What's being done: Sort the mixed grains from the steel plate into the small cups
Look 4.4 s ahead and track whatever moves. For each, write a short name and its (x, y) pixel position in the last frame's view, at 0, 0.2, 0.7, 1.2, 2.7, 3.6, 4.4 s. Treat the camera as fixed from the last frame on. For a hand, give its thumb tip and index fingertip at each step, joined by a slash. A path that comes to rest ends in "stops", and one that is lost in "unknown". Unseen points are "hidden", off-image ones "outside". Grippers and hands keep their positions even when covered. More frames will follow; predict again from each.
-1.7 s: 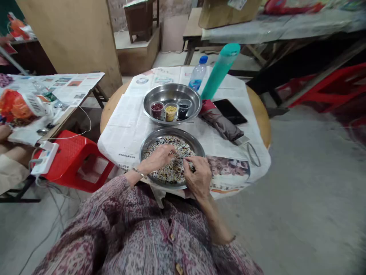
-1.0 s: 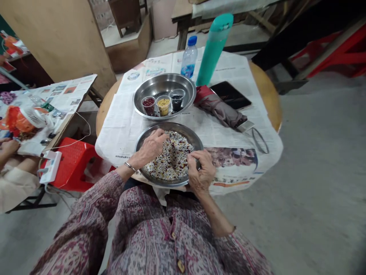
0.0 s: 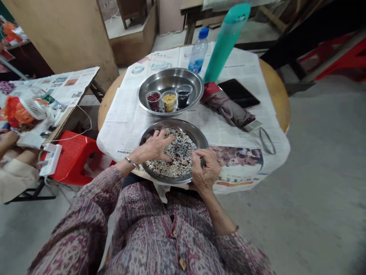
left hand: (169, 158)/(174, 141) (173, 155)/(178, 156) (164, 169)/(166, 175) (171, 159)/(177, 146) (164, 154)/(168, 157) (158, 144)/(162, 146) (179, 156)/(183, 151)

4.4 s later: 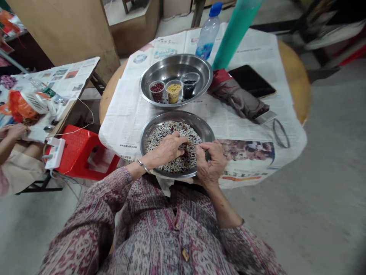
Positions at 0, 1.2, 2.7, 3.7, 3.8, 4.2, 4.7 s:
left hand: (183, 150)/(188, 145) (178, 142)/(181, 139) (162, 152)/(165, 151) (161, 152)/(164, 150) (161, 153)/(165, 149) (162, 153)/(165, 154) (156, 152)/(161, 151)
right hand: (198, 147)/(196, 150) (198, 147)/(195, 150) (184, 146)/(182, 144) (168, 159)/(164, 155) (169, 164)/(165, 162) (180, 140)/(175, 139) (166, 161)/(161, 159)

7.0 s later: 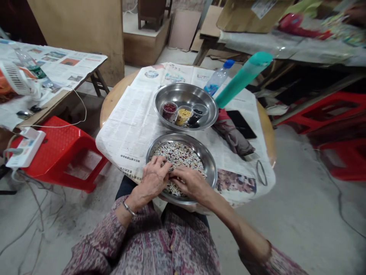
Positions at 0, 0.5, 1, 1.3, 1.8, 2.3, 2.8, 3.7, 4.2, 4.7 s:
pinch of yellow grains: hidden hidden hidden hidden hidden hidden hidden (190, 140) (182, 111) (181, 112)
left hand: (167, 172)/(171, 168) (173, 164)/(180, 161) (167, 162)/(175, 158) (181, 189)/(184, 177) (184, 166)/(184, 150) (174, 162)/(180, 163) (171, 163)/(179, 163) (172, 171)/(179, 168) stops
right hand: (173, 177)/(168, 178) (185, 162)/(185, 154) (190, 161)/(186, 154) (191, 161)/(184, 157) (198, 162)/(188, 153) (199, 159)/(189, 154) (187, 163)/(181, 161) (191, 141)/(187, 139) (184, 113)/(180, 111) (183, 113)/(180, 113)

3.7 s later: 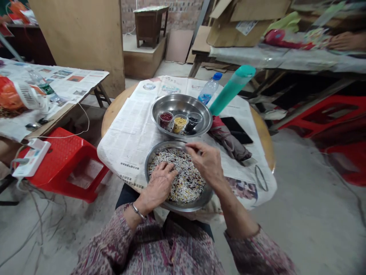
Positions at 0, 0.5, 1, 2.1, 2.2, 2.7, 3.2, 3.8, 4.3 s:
pinch of yellow grains: (186, 147) (178, 120) (178, 121) hidden hidden hidden hidden hidden hidden
left hand: (171, 178)/(178, 174) (172, 178)/(178, 174) (174, 178)/(179, 174) (168, 174)/(172, 175) (166, 173)/(172, 172) (169, 173)/(172, 164) (167, 177)/(177, 174) (195, 178)/(195, 163) (171, 172)/(173, 175)
right hand: (187, 148)/(183, 146) (180, 121)/(177, 120) (180, 122)/(177, 122) (178, 164)/(178, 168) (176, 159)/(175, 162) (184, 173)/(181, 176) (183, 173)/(174, 170) (206, 172)/(194, 163) (192, 173)/(188, 168)

